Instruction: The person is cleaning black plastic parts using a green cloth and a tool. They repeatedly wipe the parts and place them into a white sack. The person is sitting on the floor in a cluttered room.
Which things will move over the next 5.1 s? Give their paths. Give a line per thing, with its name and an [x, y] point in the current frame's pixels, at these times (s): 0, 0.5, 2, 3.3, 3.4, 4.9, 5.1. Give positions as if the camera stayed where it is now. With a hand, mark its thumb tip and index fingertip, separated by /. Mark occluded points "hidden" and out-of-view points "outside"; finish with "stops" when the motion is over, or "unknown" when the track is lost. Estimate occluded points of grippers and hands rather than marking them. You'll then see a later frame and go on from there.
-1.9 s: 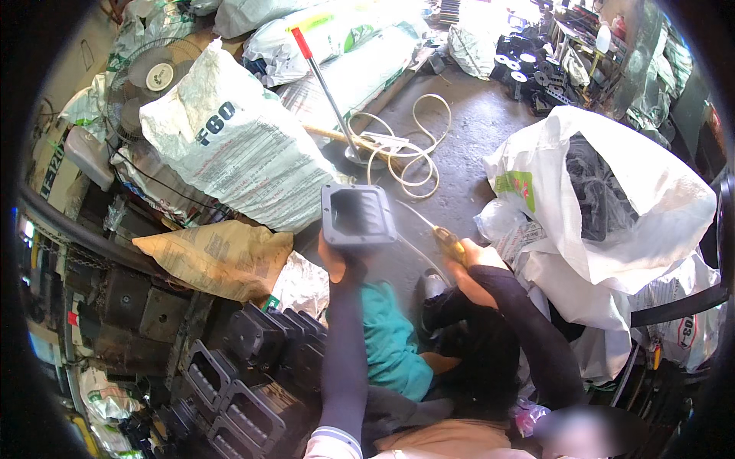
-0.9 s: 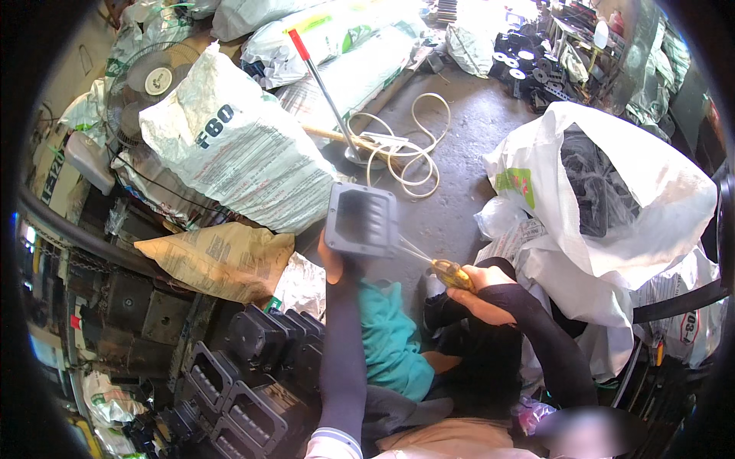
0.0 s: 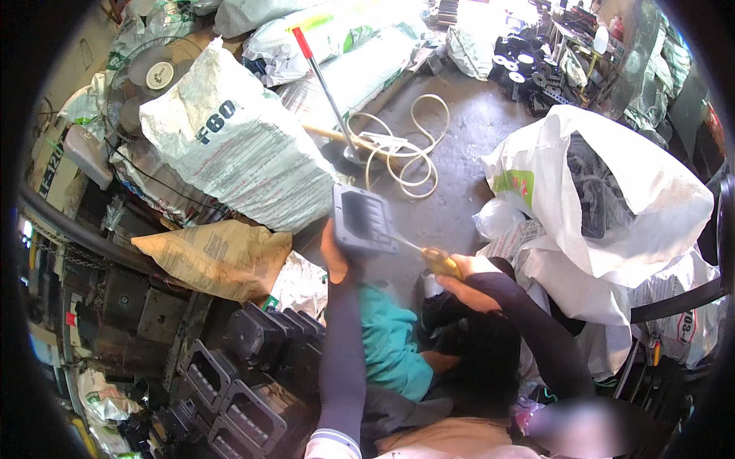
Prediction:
black plastic recessed handle part: [364, 221] [374, 216] [369, 213] outside outside hidden hidden
yellow air blow gun with hose: [440, 262] [463, 257] [440, 309] hidden hidden [440, 349] [440, 349]
left hand: [331, 219]/[348, 209] [389, 230]/[344, 204] [335, 226]/[358, 213] outside/[293, 443] outside outside outside/[441, 454]
right hand: [442, 276]/[453, 264] [458, 290]/[469, 282] [436, 331]/[445, 316] [421, 246]/[412, 233] [424, 239]/[418, 228] [419, 276]/[423, 266] [428, 276]/[430, 266]

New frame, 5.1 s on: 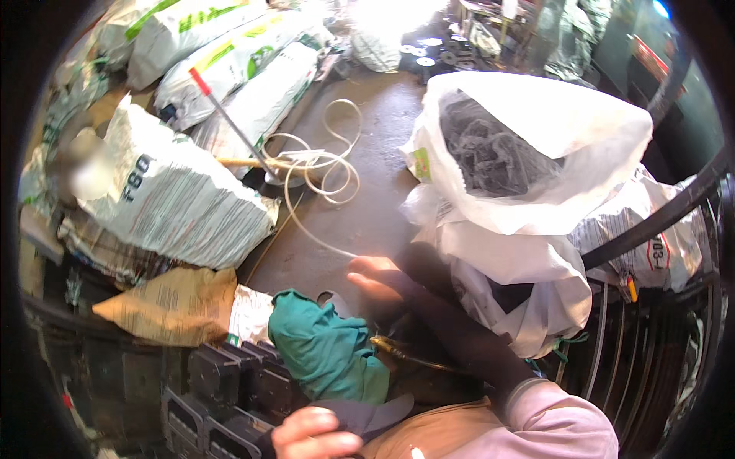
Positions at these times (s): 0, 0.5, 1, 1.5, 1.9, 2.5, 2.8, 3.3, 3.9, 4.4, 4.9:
black plastic recessed handle part: hidden hidden hidden [504, 154] [550, 139] [310, 180] [306, 211] [313, 219] [325, 223] [332, 230] [375, 221]
clear plastic wrapper bag: hidden hidden hidden [503, 151] [541, 135] [280, 184] [294, 210] [299, 214] [311, 215] [316, 225] [291, 228]
left hand: outside/[347, 458] outside/[409, 454] [389, 443]/[406, 435] outside [357, 428]/[360, 348] [271, 199]/[286, 184] [276, 227]/[290, 221] [277, 229]/[294, 226] [281, 227]/[294, 229] [276, 232]/[293, 232] [257, 228]/[261, 228]
right hand: [352, 278]/[353, 267] [523, 174]/[528, 169] [523, 172]/[535, 163] [507, 164]/[514, 159] [591, 168]/[593, 161] [357, 186]/[353, 171] [356, 195]/[360, 200] [348, 222]/[346, 229] [375, 214]/[368, 212] [363, 227]/[358, 225] [406, 219]/[408, 226]

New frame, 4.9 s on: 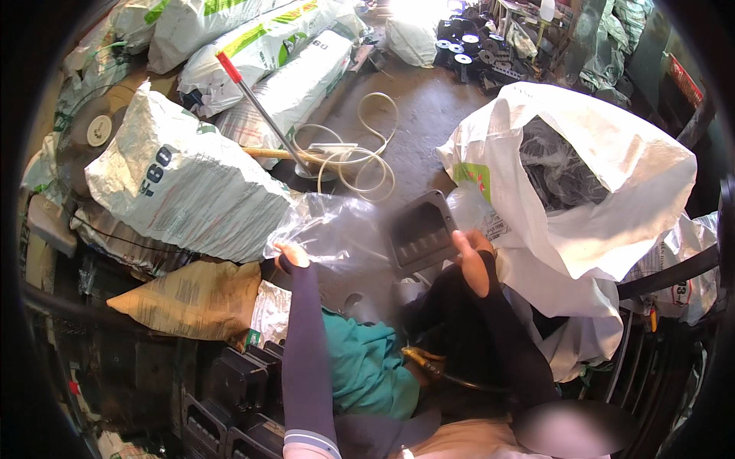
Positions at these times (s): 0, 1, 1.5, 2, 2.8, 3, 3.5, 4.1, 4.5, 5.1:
yellow air blow gun with hose: [421, 360] [421, 360] [421, 360] [408, 343] [372, 290] [369, 280] [396, 303] [411, 295] [382, 316] [387, 296]
black plastic recessed handle part: [420, 233] [410, 234] [371, 248] [317, 240] [301, 248] [301, 251] [288, 245] [299, 238] [297, 251] [316, 252]
clear plastic wrapper bag: [327, 232] [368, 260] [402, 284] stops
left hand: [289, 227]/[292, 227] [373, 228]/[366, 225] [386, 277]/[370, 245] [290, 247]/[309, 235] [294, 247]/[296, 247] [297, 253]/[298, 242] [266, 256]/[282, 242] [319, 265]/[304, 238] [317, 275]/[311, 253] [329, 269]/[328, 253]
right hand: [454, 234]/[454, 240] [459, 245]/[450, 250] [427, 266]/[424, 267] [410, 351]/[413, 342] [379, 319]/[386, 299] [376, 302]/[385, 285] [396, 326]/[397, 308] [403, 312]/[405, 292] [386, 316]/[397, 297] [392, 305]/[404, 289]

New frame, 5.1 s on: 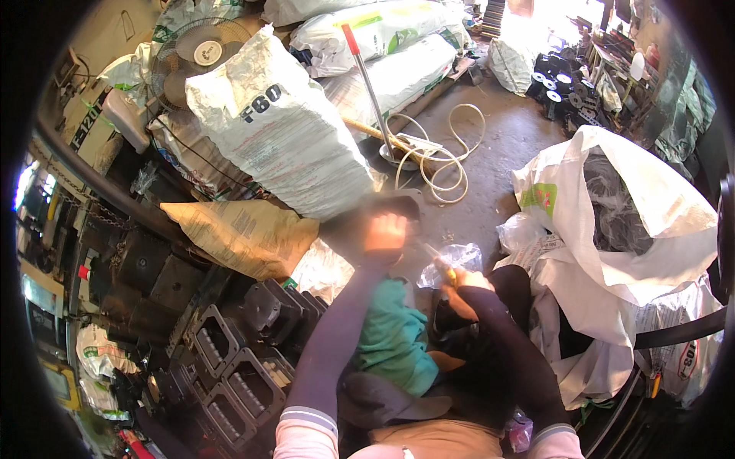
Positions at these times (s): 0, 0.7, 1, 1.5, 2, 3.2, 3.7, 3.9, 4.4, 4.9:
yellow air blow gun with hose: [446, 270] [444, 236] [444, 261] [433, 264] [439, 256] [443, 248] [449, 242] [440, 248] [446, 261] [444, 272]
left hand: [394, 239]/[399, 223] [395, 244]/[407, 222] [392, 242]/[394, 212] [396, 244]/[390, 217] [416, 249]/[386, 225] [411, 252]/[402, 234] [402, 254]/[393, 232] [402, 257]/[394, 236] [396, 248]/[387, 229] [398, 227]/[387, 213]
right hand: [443, 283]/[456, 275] [434, 255]/[448, 248] [439, 277]/[451, 270] [430, 279]/[435, 276] [436, 271]/[449, 266] [437, 262]/[450, 266] [445, 254]/[446, 267] [433, 260]/[439, 263] [437, 283]/[448, 278] [441, 279]/[449, 269]

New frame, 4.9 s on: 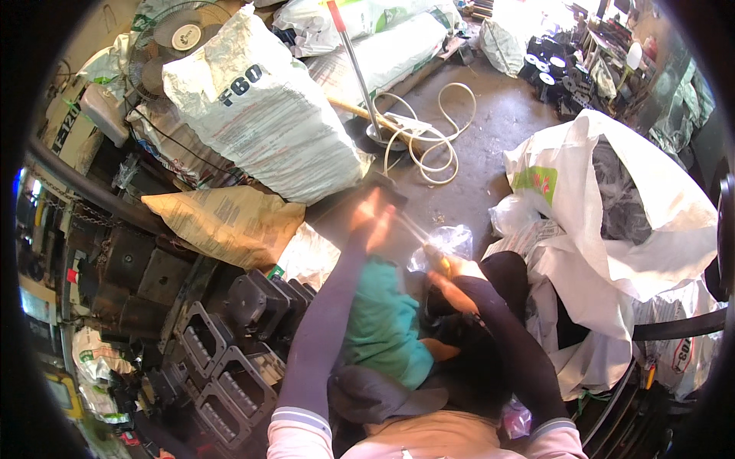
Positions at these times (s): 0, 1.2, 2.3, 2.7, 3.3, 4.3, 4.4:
yellow air blow gun with hose: [438, 259] [429, 323] [432, 338] stops
black plastic recessed handle part: [380, 202] [364, 231] outside outside [308, 458] hidden hidden
clear plastic wrapper bag: [443, 246] [443, 246] [443, 246] [443, 246] [443, 246] [453, 213] [456, 212]
left hand: [388, 211]/[375, 196] [330, 236]/[349, 227] outside outside outside [443, 230]/[442, 219] [448, 224]/[445, 219]
right hand: [434, 267]/[442, 255] [419, 330]/[425, 322] [432, 274]/[432, 278] [432, 281]/[433, 287] [487, 180]/[485, 185] [452, 219]/[457, 215] [451, 213]/[456, 208]

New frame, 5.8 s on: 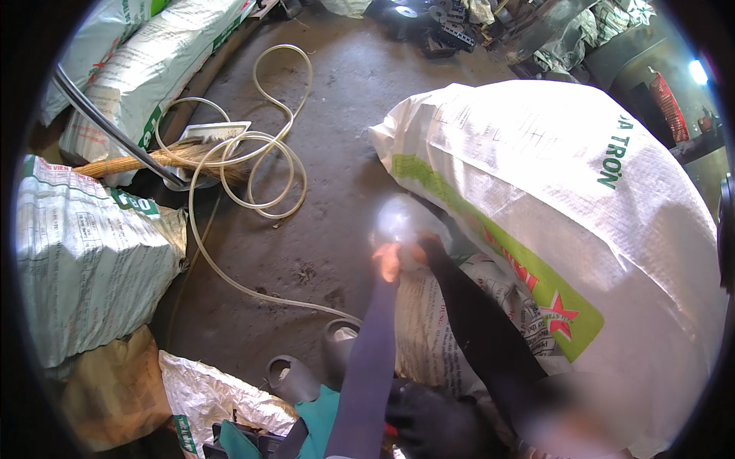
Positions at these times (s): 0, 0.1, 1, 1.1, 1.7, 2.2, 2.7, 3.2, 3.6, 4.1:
clear plastic wrapper bag: [390, 242] [380, 246] [317, 294] [318, 294] hidden hidden hidden hidden hidden hidden
plastic bag stuffed with wrappers: [403, 225] [394, 230] [314, 283] [318, 286] [383, 253] [371, 258] [372, 257] [387, 253] [431, 233] [460, 268]
left hand: [395, 245]/[398, 249] [387, 250]/[389, 254] [308, 307]/[309, 314] [311, 317]/[316, 326] [368, 312]/[368, 319] [362, 296]/[351, 298] [344, 286]/[343, 291] [372, 305]/[371, 313] [386, 283]/[376, 276] [370, 289]/[346, 275]
right hand: [411, 251]/[416, 241] [405, 253]/[408, 243] [311, 304]/[308, 299] [305, 296]/[304, 285] [376, 231]/[394, 232] [356, 275]/[360, 253] [347, 273]/[352, 254] [364, 262]/[376, 254] [413, 233]/[425, 227] [359, 253]/[370, 242]

